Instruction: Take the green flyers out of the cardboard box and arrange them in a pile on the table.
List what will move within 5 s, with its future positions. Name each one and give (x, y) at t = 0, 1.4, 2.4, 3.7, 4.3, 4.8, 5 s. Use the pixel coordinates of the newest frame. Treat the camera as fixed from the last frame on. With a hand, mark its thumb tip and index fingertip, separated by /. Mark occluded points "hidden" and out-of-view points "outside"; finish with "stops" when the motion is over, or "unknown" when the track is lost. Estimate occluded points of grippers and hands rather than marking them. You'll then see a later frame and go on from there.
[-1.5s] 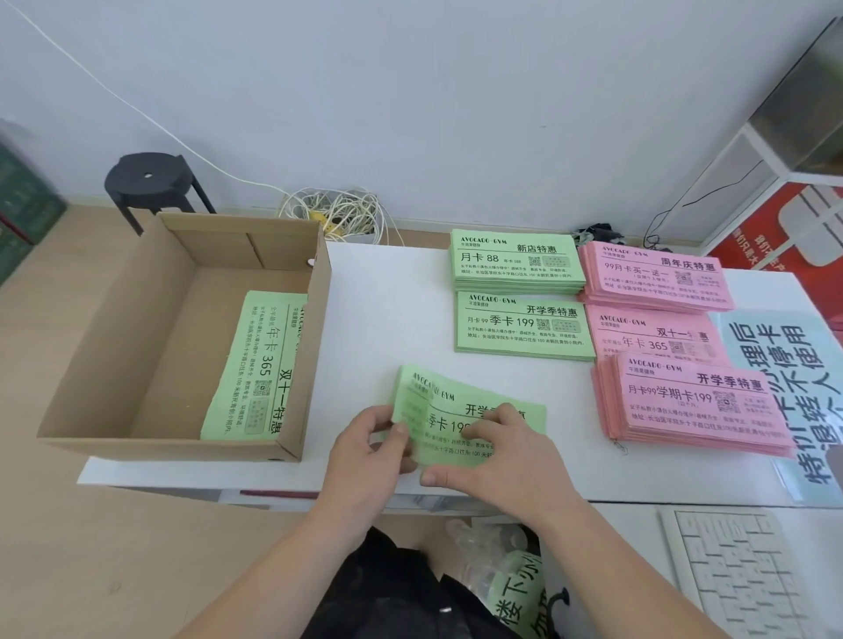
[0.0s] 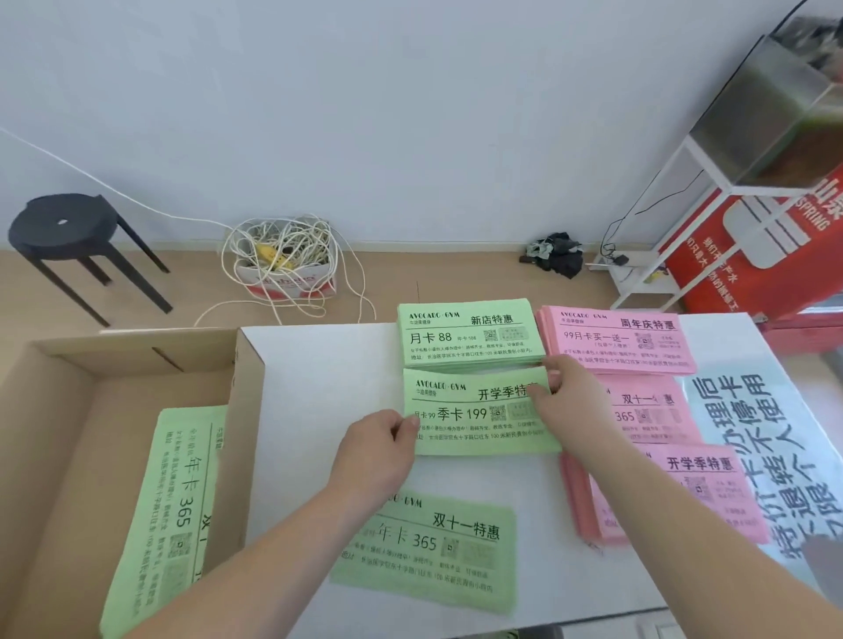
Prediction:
green 365 flyer bunch: (427, 549) (418, 541) (421, 549) (439, 519) (466, 504) (470, 496) (482, 491)
left hand: (411, 411)/(400, 446) (343, 536)/(345, 503) (363, 579)/(379, 565) (360, 540)/(368, 527) (392, 511)/(402, 498) (438, 552)/(399, 471) (441, 534)/(412, 464)
right hand: (533, 388)/(537, 367) (432, 582)/(437, 490) (434, 549)/(439, 594) (509, 526)/(503, 505) (535, 506)/(535, 469) (489, 531)/(488, 470) (500, 528)/(497, 477)

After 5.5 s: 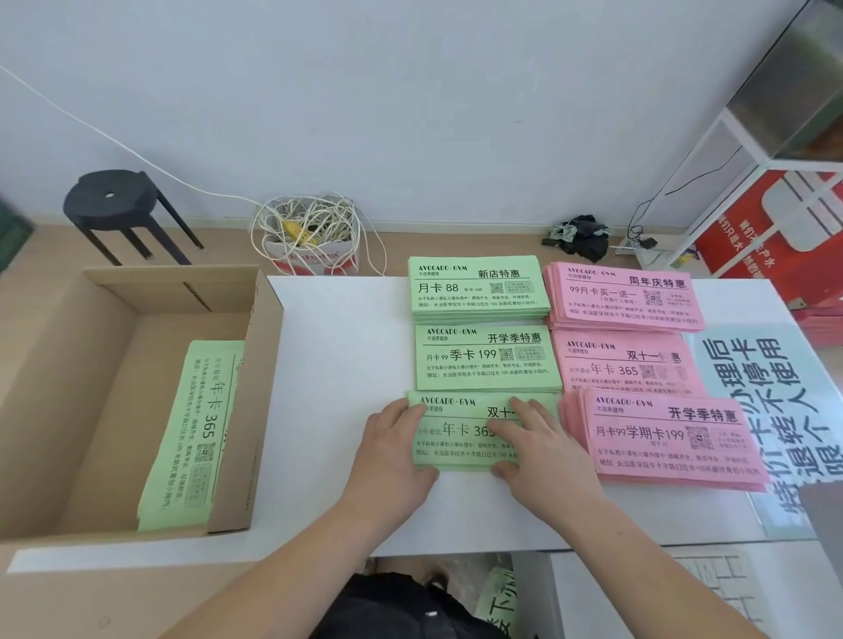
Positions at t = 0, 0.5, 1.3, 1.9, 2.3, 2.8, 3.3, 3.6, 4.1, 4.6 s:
green 365 flyer bunch: (195, 432) (195, 432) (195, 432) (188, 418) (151, 412) (243, 362) (377, 510) (376, 507) stops
left hand: (433, 462)/(419, 398) (433, 464)/(419, 412) (177, 370)/(194, 341) (121, 428)/(152, 429) (113, 354)/(135, 344) (147, 316)/(167, 305) (323, 500)/(329, 474) (337, 546)/(324, 478) (323, 530)/(315, 501) (353, 583)/(377, 565)
right hand: (493, 459)/(486, 416) (483, 454)/(466, 420) (230, 349)/(229, 322) (241, 339)/(231, 310) (203, 330)/(212, 325) (277, 347)/(283, 351) (398, 540)/(401, 498) (373, 533)/(390, 517) (364, 525)/(381, 553) (374, 523)/(383, 551)

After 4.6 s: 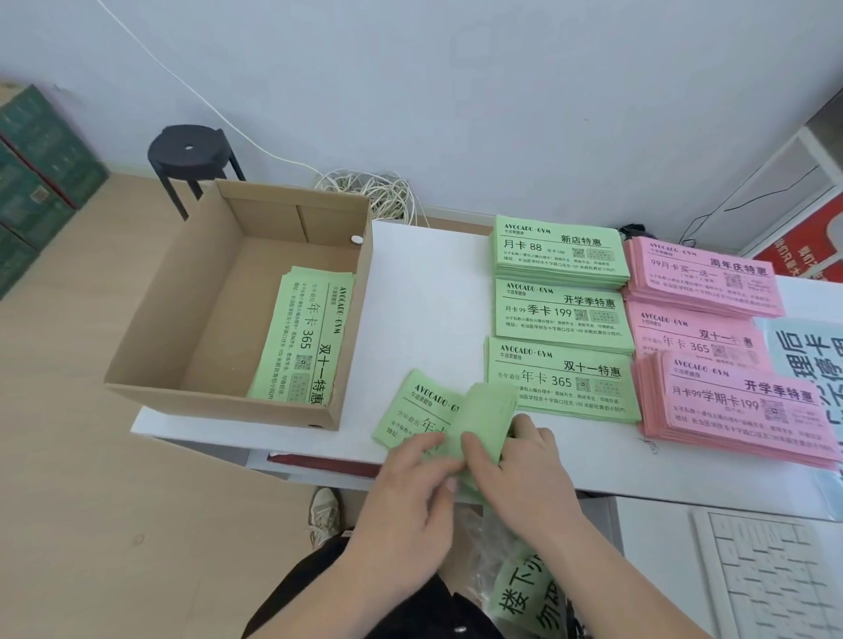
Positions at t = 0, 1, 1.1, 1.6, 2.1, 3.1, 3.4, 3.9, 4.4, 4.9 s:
green 365 flyer bunch: (454, 424) (454, 427) (460, 428) (460, 420) (474, 431) (507, 420) (507, 418) (509, 416) stops
left hand: (445, 479)/(466, 469) (425, 454)/(442, 439) (424, 447)/(436, 429) (453, 406)/(445, 401) (429, 398)/(442, 389) (444, 425)/(457, 396) (454, 422)/(457, 397) (461, 409)/(465, 391) (453, 372)/(466, 380) (444, 400)/(452, 385)
right hand: (465, 433)/(465, 463) (473, 435)/(473, 478) (469, 435)/(471, 476) (484, 419)/(474, 477) (503, 456)/(517, 409) (583, 470)/(582, 418) (572, 451)/(579, 421) (547, 435)/(585, 411) (590, 389)/(590, 405) (600, 432)/(599, 402)

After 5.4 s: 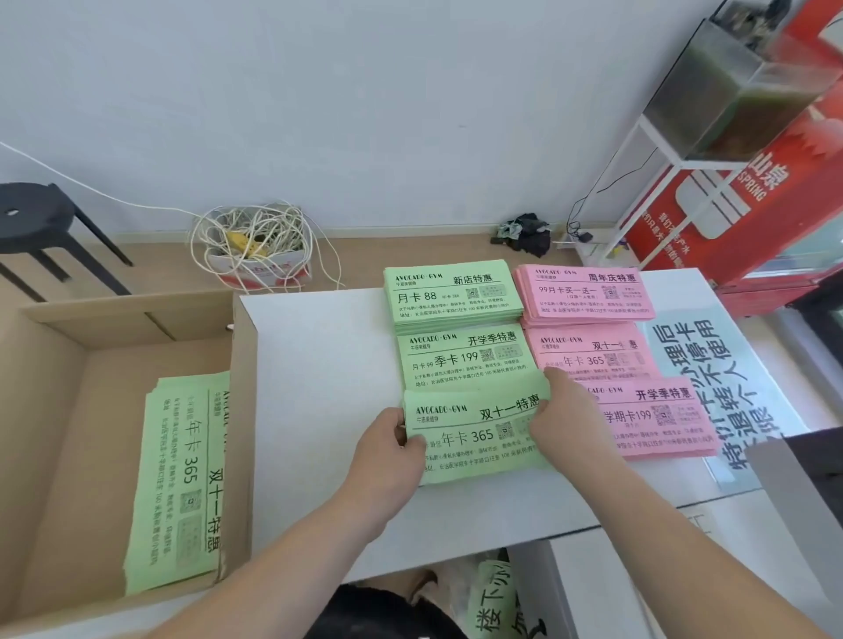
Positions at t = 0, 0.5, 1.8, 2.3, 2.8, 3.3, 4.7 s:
green 365 flyer bunch: (182, 477) (182, 477) (182, 477) (182, 477) (167, 467) (160, 480) (437, 520)
left hand: (413, 435)/(423, 420) (446, 475)/(404, 398) (187, 438)/(196, 419) (176, 422)/(191, 381) (99, 469)/(107, 458) (89, 417)/(104, 417) (381, 516)/(380, 500)
right hand: (547, 413)/(535, 389) (478, 468)/(473, 389) (290, 440)/(285, 406) (212, 392)/(208, 348) (148, 444)/(166, 376) (164, 431)/(155, 415) (481, 509)/(480, 476)

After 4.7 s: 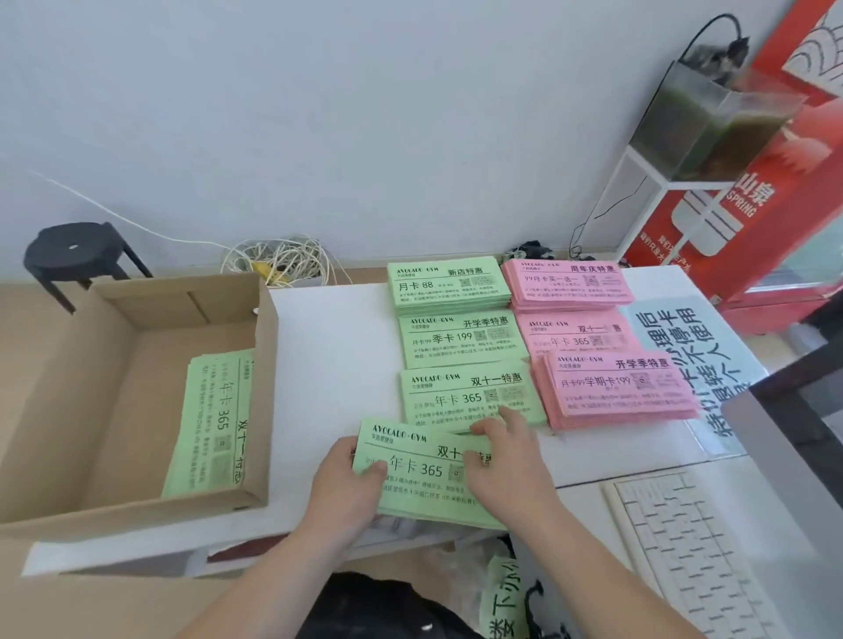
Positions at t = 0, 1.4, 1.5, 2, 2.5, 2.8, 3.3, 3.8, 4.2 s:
left hand: (379, 457)/(379, 443) (424, 548)/(421, 477) (420, 539)/(424, 488) (388, 520)/(401, 515) (366, 517)/(373, 491) (382, 497)/(384, 471) (416, 530)/(422, 491) (379, 521)/(388, 488) (412, 556)/(430, 524)
right hand: (469, 452)/(470, 428) (424, 459)/(417, 474) (428, 458)/(422, 474) (427, 452)/(430, 479) (422, 454)/(440, 489) (417, 457)/(436, 491) (414, 462)/(435, 493) (408, 469)/(448, 462) (430, 464)/(451, 469)

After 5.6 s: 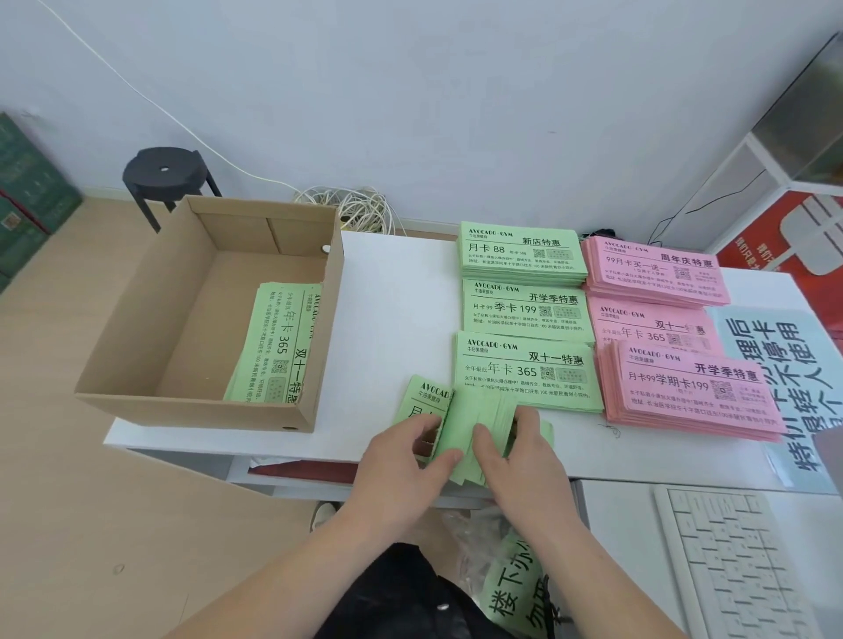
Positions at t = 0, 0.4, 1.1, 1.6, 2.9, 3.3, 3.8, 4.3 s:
green 365 flyer bunch: (477, 432) (479, 433) (481, 430) (479, 433) (494, 415) (512, 398) (487, 428) (520, 367)
green 88 flyer bunch: (423, 406) (426, 410) (430, 417) (429, 415) (475, 458) stops
left hand: (454, 447)/(449, 428) (413, 427)/(429, 442) (455, 444)/(419, 393) (417, 426)/(424, 430) (447, 406)/(476, 387) (429, 391)/(442, 380) (414, 420)/(427, 407) (468, 363)/(472, 347)
right hand: (481, 425)/(500, 424) (490, 426)/(506, 422) (489, 427)/(504, 424) (487, 424)/(504, 420) (544, 456)/(557, 397) (560, 436)/(565, 407) (551, 447)/(551, 429) (586, 365)/(590, 332)

